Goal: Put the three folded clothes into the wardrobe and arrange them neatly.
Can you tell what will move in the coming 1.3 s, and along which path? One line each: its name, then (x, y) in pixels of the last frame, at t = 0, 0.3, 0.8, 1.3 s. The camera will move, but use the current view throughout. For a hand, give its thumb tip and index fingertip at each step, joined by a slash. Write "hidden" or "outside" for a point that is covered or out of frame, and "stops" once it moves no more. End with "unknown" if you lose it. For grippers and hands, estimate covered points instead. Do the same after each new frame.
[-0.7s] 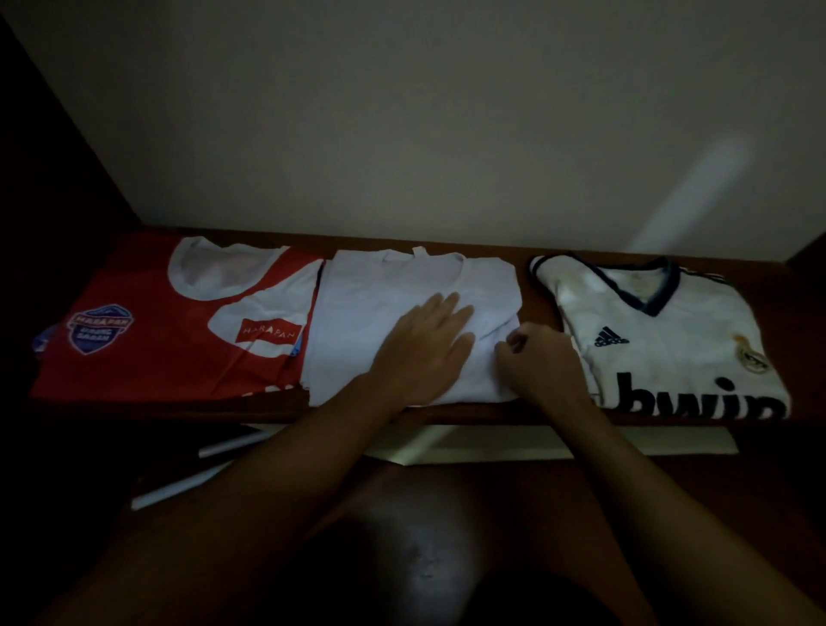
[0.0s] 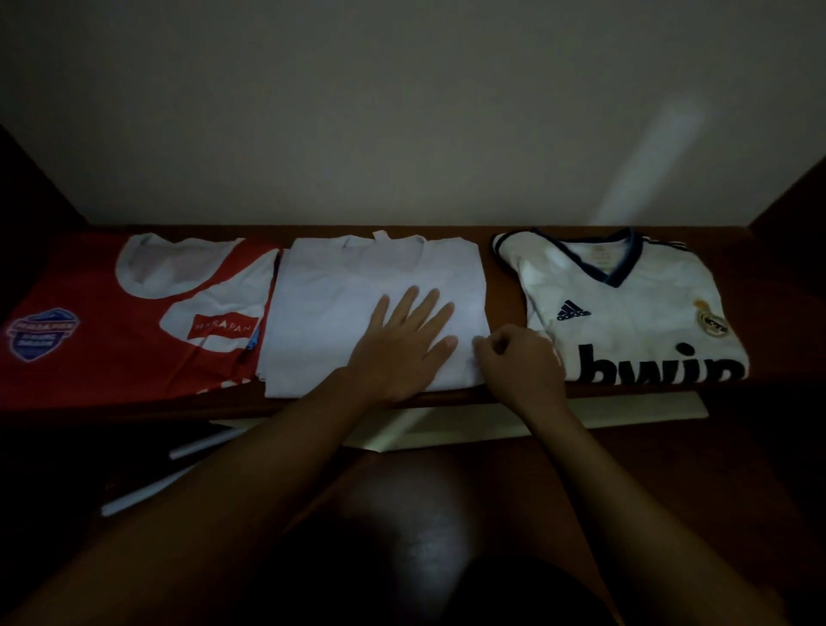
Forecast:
white Real Madrid jersey with navy collar: (625, 314) (627, 314) (605, 316) (596, 315)
left hand: (451, 334)/(448, 296) (466, 319)/(457, 287) (462, 328)/(445, 282) (443, 316)/(421, 275)
right hand: (481, 333)/(485, 354) (520, 308)/(525, 314) (509, 306)/(523, 277) (496, 306)/(511, 288)

